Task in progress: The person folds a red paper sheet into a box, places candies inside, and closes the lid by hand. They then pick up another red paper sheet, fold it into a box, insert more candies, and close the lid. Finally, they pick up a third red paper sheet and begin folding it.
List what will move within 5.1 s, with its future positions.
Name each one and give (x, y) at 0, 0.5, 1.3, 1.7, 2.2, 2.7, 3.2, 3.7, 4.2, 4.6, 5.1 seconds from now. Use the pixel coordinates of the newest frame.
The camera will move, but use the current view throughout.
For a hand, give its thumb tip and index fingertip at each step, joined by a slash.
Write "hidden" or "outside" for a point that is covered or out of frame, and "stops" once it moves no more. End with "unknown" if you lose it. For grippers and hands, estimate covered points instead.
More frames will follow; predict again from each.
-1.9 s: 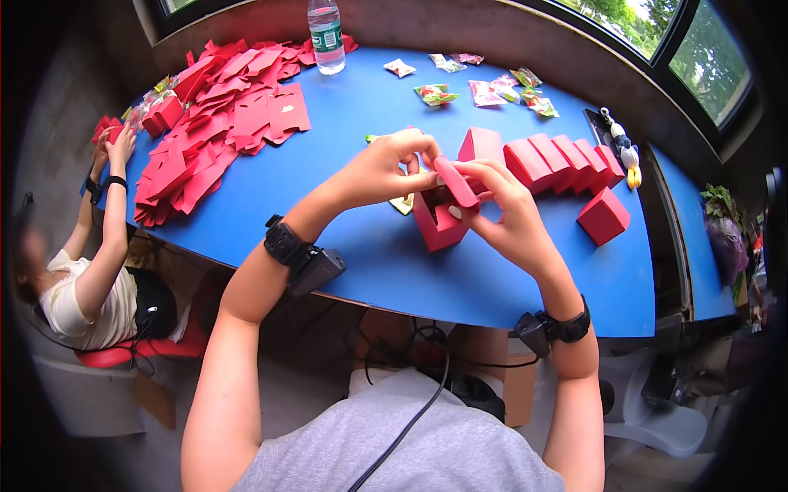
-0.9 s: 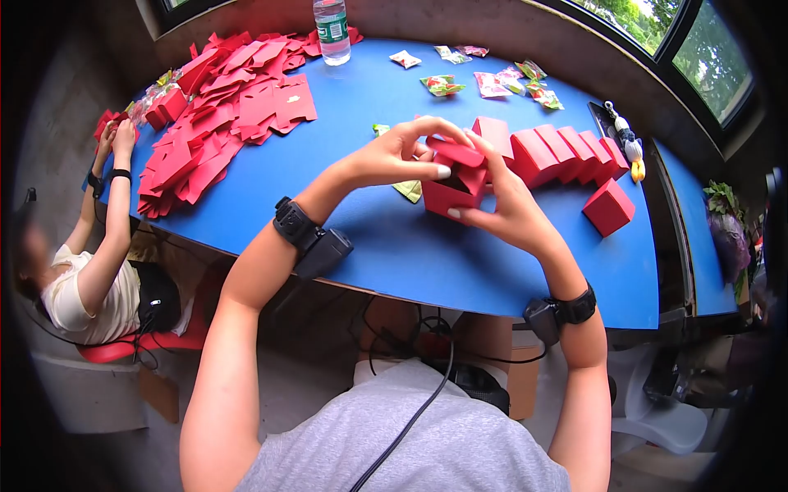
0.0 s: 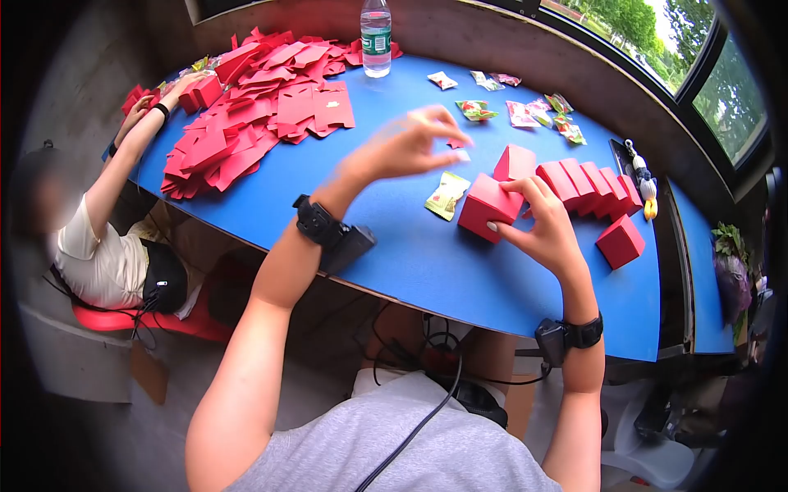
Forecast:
red paper box with lid: (490, 207) (510, 204) (509, 202) (516, 204) (537, 198) (537, 198) (537, 198) (533, 196) (561, 194) (570, 195) (568, 197)
red paper box blank: (293, 106) (293, 106) (290, 104) (302, 57) (489, 193) (505, 206) (492, 219) (434, 101) (444, 115) (460, 140) (499, 177)
left hand: (457, 160)/(469, 146) (274, 114)/(264, 105) (260, 99)/(263, 99) (273, 45)/(269, 43) (492, 111)/(496, 104) (507, 140)/(519, 102) (473, 215)/(511, 186) (432, 87)/(436, 86) (447, 98)/(447, 103) (468, 134)/(465, 118) (501, 175)/(499, 141)
right hand: (497, 226)/(508, 189) (513, 218)/(535, 189) (515, 222)/(535, 191) (523, 223)/(543, 193) (478, 226)/(494, 156) (532, 194)/(476, 173) (513, 192)/(468, 192) (493, 188)/(479, 173) (510, 176)/(523, 162) (523, 171)/(537, 159) (493, 190)/(531, 140)

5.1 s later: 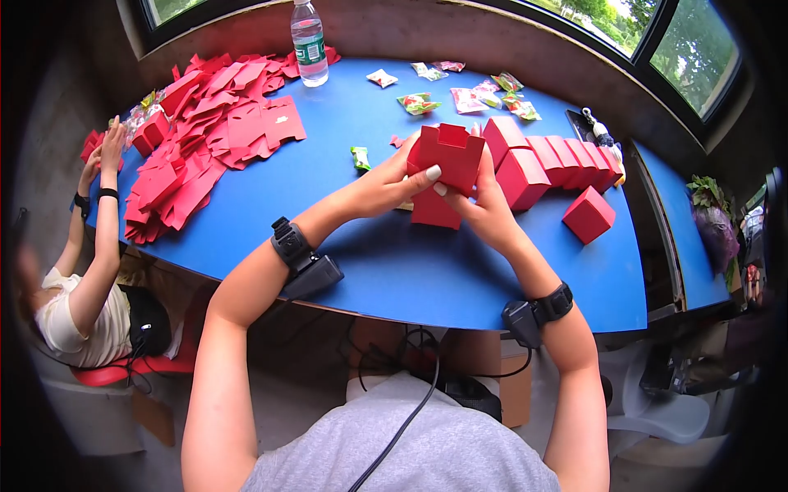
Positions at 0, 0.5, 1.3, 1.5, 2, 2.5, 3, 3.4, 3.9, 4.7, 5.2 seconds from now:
red paper box blank: (445, 172) (443, 183) (276, 123) stops
red paper box blank with notched flaps: hidden hidden hidden hidden (224, 78) (373, 82) (491, 150) (466, 152) (475, 173) (467, 180) (464, 181)
left hand: (442, 172)/(439, 135) (419, 145)/(432, 136) (252, 105)/(225, 112) (222, 114)/(211, 109) (220, 92)/(216, 94) (350, 61)/(353, 54) (491, 160)/(476, 118) (459, 165)/(458, 149) (461, 165)/(461, 113) (459, 164)/(461, 146) (458, 162)/(457, 142)
right hand: (439, 187)/(474, 128) (464, 163)/(485, 130) (477, 156)/(471, 139) (473, 158)/(468, 144) (466, 164)/(458, 150) (450, 182)/(465, 142) (460, 187)/(504, 128) (465, 184)/(506, 116) (462, 184)/(481, 135) (457, 184)/(480, 140) (530, 170)/(537, 160)

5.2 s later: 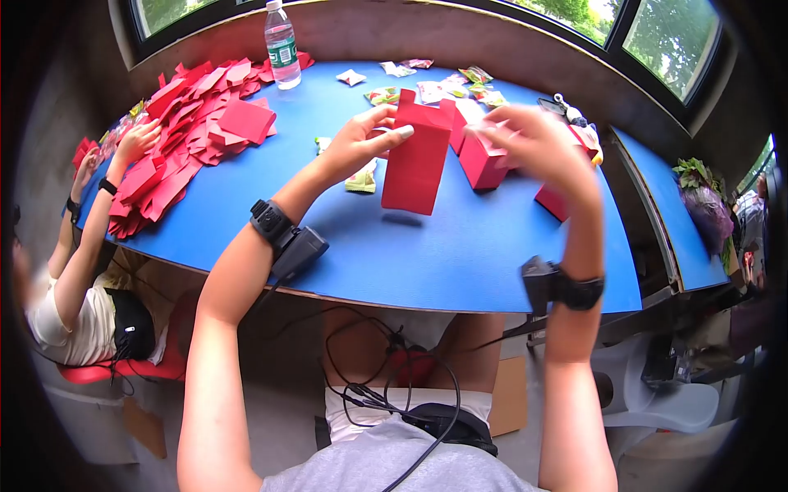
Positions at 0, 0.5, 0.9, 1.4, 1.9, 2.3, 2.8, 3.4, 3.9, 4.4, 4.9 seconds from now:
left hand: (407, 133)/(410, 119) (403, 132)/(404, 124) (405, 132)/(405, 124) (404, 128)/(407, 120) (410, 136)/(416, 110) (415, 155)/(420, 115) (417, 152)/(426, 130) (413, 142)/(418, 122) (397, 120)/(396, 109) (427, 152)/(429, 123) (416, 143)/(411, 115)
right hand: (477, 129)/(490, 126) (586, 142)/(595, 130) (569, 126)/(574, 118) (613, 91)/(618, 85) (416, 154)/(425, 99) (430, 160)/(456, 107) (445, 143)/(461, 124) (419, 176)/(434, 121) (404, 204)/(416, 126) (416, 190)/(432, 128) (419, 189)/(436, 127)

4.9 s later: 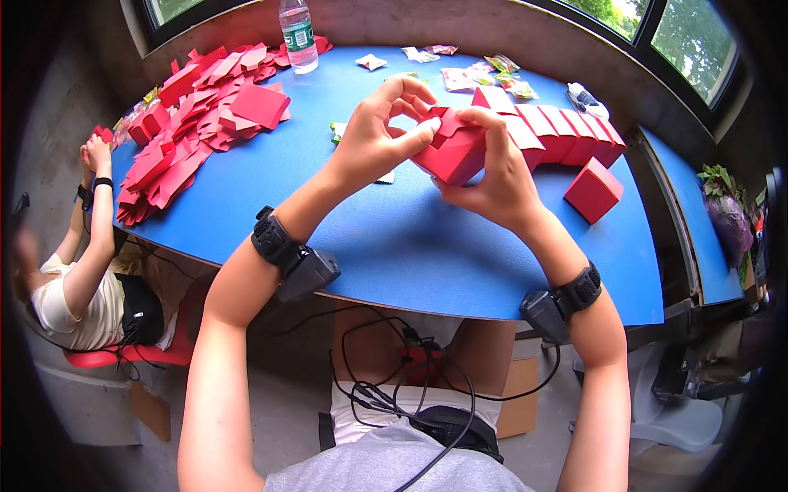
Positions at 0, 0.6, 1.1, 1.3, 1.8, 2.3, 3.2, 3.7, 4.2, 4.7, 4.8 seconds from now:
left hand: (440, 130)/(434, 99) (445, 134)/(443, 118) (441, 137)/(440, 118) (441, 138)/(440, 118) (442, 140)/(442, 125) (438, 131)/(447, 118) (421, 126)/(424, 129) (439, 131)/(428, 123) (436, 126)/(430, 118) (434, 139)/(434, 129) (434, 141)/(435, 125)
right hand: (442, 182)/(463, 113) (444, 181)/(464, 110) (448, 181)/(461, 114) (448, 181)/(461, 114) (449, 180)/(462, 114) (449, 179)/(463, 113) (445, 188)/(447, 132) (445, 185)/(448, 128) (444, 182)/(455, 113) stops

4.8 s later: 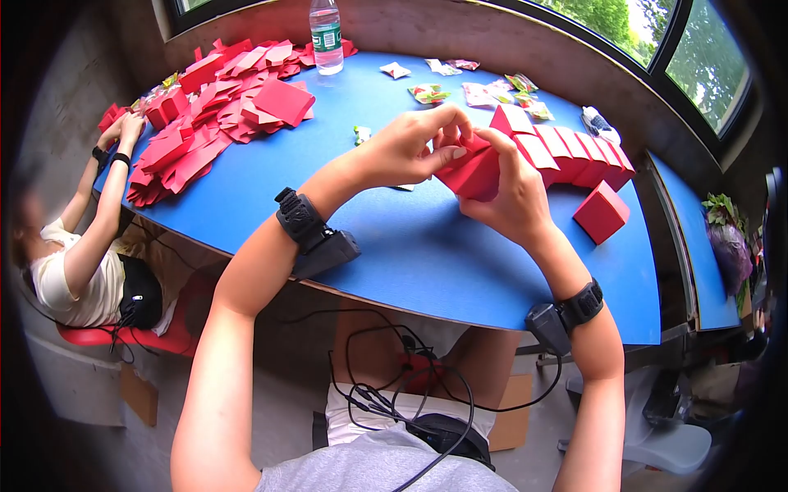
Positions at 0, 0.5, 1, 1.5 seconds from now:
red paper box blank with notched flaps: (469, 167) (476, 165) (489, 172) (445, 165)
left hand: (459, 152)/(461, 138) (462, 141)/(459, 129) (471, 232)/(491, 104) (463, 160)/(475, 131)
right hand: (466, 195)/(480, 129) (465, 179)/(499, 116) (516, 137)/(469, 129) (476, 147)/(448, 165)

